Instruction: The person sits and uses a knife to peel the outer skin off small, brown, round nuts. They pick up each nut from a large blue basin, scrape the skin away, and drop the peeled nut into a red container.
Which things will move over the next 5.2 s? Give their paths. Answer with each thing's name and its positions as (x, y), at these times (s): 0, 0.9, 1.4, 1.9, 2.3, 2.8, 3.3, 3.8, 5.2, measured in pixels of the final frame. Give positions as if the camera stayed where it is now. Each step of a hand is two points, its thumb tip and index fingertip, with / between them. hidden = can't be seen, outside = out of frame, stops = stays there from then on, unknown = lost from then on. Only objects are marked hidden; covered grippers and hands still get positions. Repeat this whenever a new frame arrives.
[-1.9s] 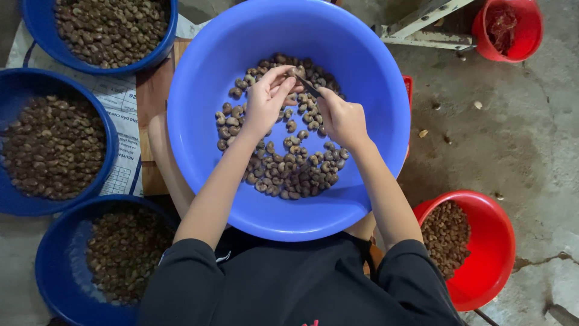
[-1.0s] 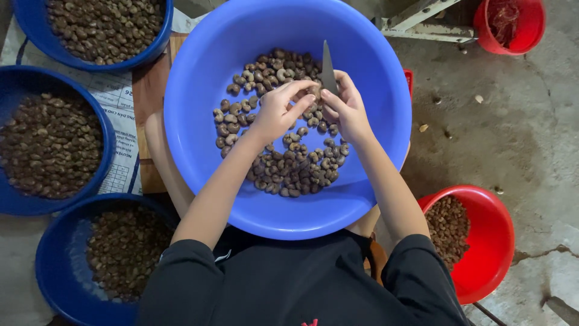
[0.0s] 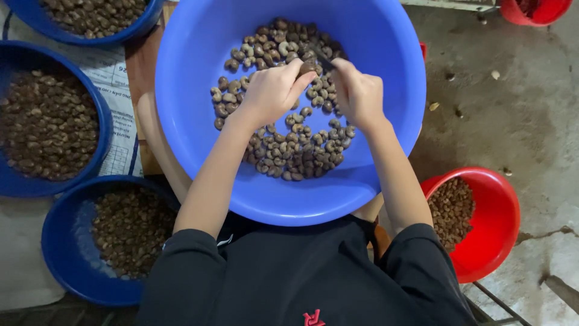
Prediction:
dark-bladed paring knife: (324, 62) (376, 46) (355, 53) (327, 59) (357, 47) (502, 74) (494, 40) (401, 26) (377, 33)
brown cashew nut: hidden hidden (330, 84) (311, 51) (343, 72) hidden hidden hidden hidden
left hand: (312, 78)/(294, 86) (306, 97)/(305, 92) (330, 85)/(331, 83) (310, 58)/(306, 50) (340, 81)/(339, 74) (338, 172)/(354, 155) (310, 77)/(310, 48) (328, 133)/(335, 119) (301, 92)/(310, 90)
right hand: (335, 77)/(330, 66) (365, 54)/(371, 62) (352, 64)/(359, 65) (335, 75)/(336, 71) (346, 66)/(344, 62) (488, 72)/(496, 74) (473, 53)/(472, 45) (394, 34)/(393, 39) (374, 43)/(372, 44)

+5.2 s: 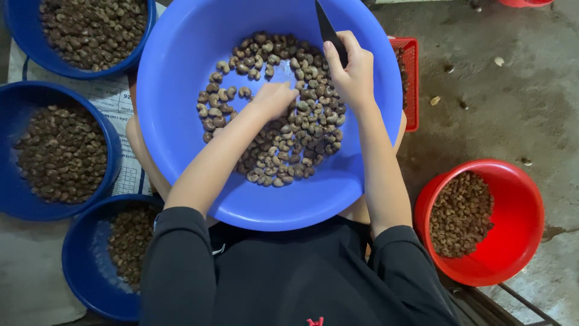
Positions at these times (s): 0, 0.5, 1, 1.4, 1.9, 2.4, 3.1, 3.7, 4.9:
dark-bladed paring knife: (329, 34) (322, 41) (282, 57) (280, 66) (297, 55) (289, 66) (284, 68) (286, 56) (282, 61)
pale brown cashew nut: hidden hidden (254, 55) (260, 62) (281, 76) (277, 75) (265, 65) (280, 80) (267, 66)
left hand: (283, 100)/(292, 96) (303, 96)/(304, 98) (256, 66)/(252, 56) (261, 71)/(258, 59) (277, 80)/(278, 66) (272, 76)/(276, 70) (265, 74)/(265, 64) (275, 87)/(277, 78) (264, 76)/(269, 78)
right hand: (328, 44)/(328, 46) (322, 49)/(323, 52) (294, 74)/(297, 75) (296, 75)/(296, 71) (289, 72)/(289, 66) (284, 76)/(282, 74) (295, 77)/(295, 74) (284, 73)/(286, 70) (297, 72)/(300, 74)

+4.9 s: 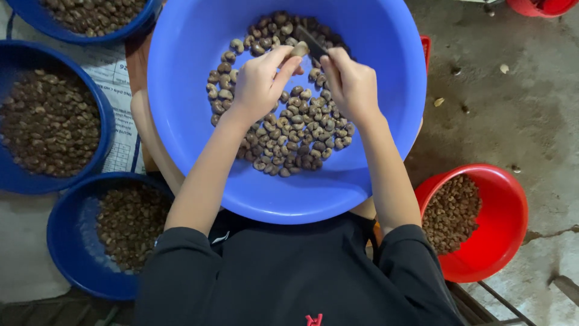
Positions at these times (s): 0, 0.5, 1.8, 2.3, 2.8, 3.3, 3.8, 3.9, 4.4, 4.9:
dark-bladed paring knife: (313, 46) (363, 46) (326, 46) (317, 62) (326, 53) (337, 44) (343, 53) (340, 51) (327, 59) (332, 56)
pale brown cashew nut: (299, 50) (348, 80) hidden hidden hidden hidden hidden hidden hidden hidden
brown cashew nut: hidden hidden (310, 62) (297, 44) (296, 50) (318, 70) (323, 65) (319, 57) (301, 48) (305, 51)
left hand: (297, 61)/(299, 63) (344, 93)/(343, 83) (313, 72)/(317, 64) (289, 52)/(297, 49) (294, 60)/(296, 46) (316, 77)/(316, 62) (318, 74)/(327, 60) (312, 69)/(319, 56) (298, 57)/(300, 48) (304, 62)/(306, 56)
right hand: (327, 60)/(330, 62) (347, 65)/(359, 72) (316, 63)/(321, 57) (332, 71)/(329, 60) (337, 70)/(336, 61) (332, 62)/(329, 59) (334, 66)/(335, 58) (338, 66)/(338, 55) (340, 68)/(332, 60) (339, 69)/(339, 58)

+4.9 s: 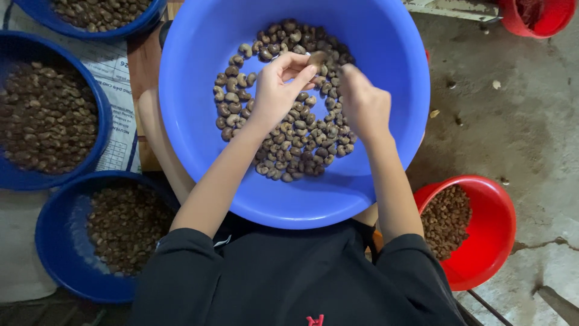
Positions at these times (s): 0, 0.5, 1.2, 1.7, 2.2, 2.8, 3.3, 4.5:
dark-bladed paring knife: (340, 65) (422, 64) (433, 37) (344, 47) (339, 52) (326, 64) (325, 58) (348, 55)
brown cashew nut: hidden hidden hidden hidden (322, 64) (315, 67) (307, 53) (328, 73)
left hand: (315, 70)/(316, 64) (311, 82)/(310, 66) (232, 103)/(233, 98) (300, 122)/(296, 125) (322, 73)/(326, 57) (314, 71)/(321, 60) (311, 64)/(319, 66) (323, 86)/(331, 67)
right hand: (346, 78)/(347, 67) (425, 65)/(430, 65) (445, 42)/(435, 33) (350, 56)/(344, 52) (331, 69)/(331, 63) (331, 76)/(330, 69) (332, 74)/(331, 66) (330, 77)/(340, 66)

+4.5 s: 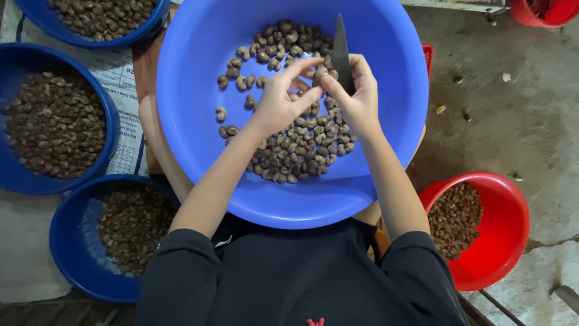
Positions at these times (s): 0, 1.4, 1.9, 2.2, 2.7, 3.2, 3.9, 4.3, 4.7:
dark-bladed paring knife: (341, 54) (331, 51) (338, 53) (324, 51) (345, 45) (496, 89) (395, 65) (381, 72) (363, 63)
brown cashew nut: (322, 73) (318, 76) (319, 67) (298, 48) (339, 69) hidden hidden hidden hidden
left hand: (318, 87)/(325, 67) (316, 82)/(318, 70) (314, 76)/(319, 63) (298, 61)/(301, 49) (327, 81)/(326, 70) (337, 147)/(339, 115) (319, 135)/(330, 109) (308, 97)/(311, 97) (315, 114)/(317, 110)
right hand: (323, 77)/(333, 66) (328, 67)/(325, 66) (337, 67)/(335, 61) (334, 69)/(334, 64) (334, 65)/(343, 71) (479, 84)/(483, 90) (388, 73)/(391, 78) (377, 79)/(383, 85) (358, 73)/(364, 77)

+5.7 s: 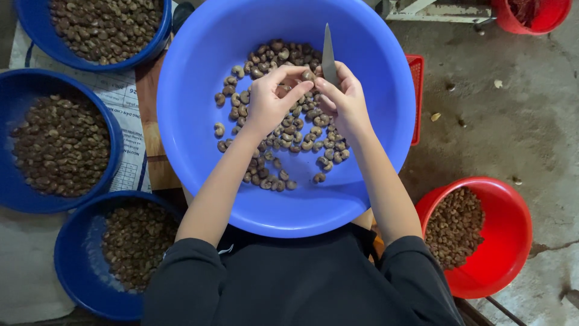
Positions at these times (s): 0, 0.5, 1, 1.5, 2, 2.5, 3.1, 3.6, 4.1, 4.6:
dark-bladed paring knife: (328, 59) (330, 60) (319, 65) (319, 77) (312, 78) (330, 61) (322, 65) (318, 69) (341, 59) (497, 84)
brown cashew nut: (308, 77) (311, 87) (286, 65) (287, 66) (295, 66) (316, 82) (306, 69) (293, 59) (329, 83) hidden
left hand: (310, 82)/(308, 68) (309, 95)/(313, 78) (291, 74)/(287, 68) (290, 75)/(285, 62) (293, 73)/(294, 61) (313, 91)/(315, 71) (305, 80)/(304, 69) (291, 69)/(289, 62) (322, 95)/(324, 82) (304, 117)/(315, 115)
right hand: (316, 80)/(318, 71) (318, 77)/(322, 74) (327, 85)/(326, 81) (326, 87)/(326, 91) (325, 87)/(327, 87) (322, 79)/(322, 76) (326, 82)/(325, 69) (329, 85)/(327, 76) (329, 79)/(336, 74) (471, 81)/(486, 80)

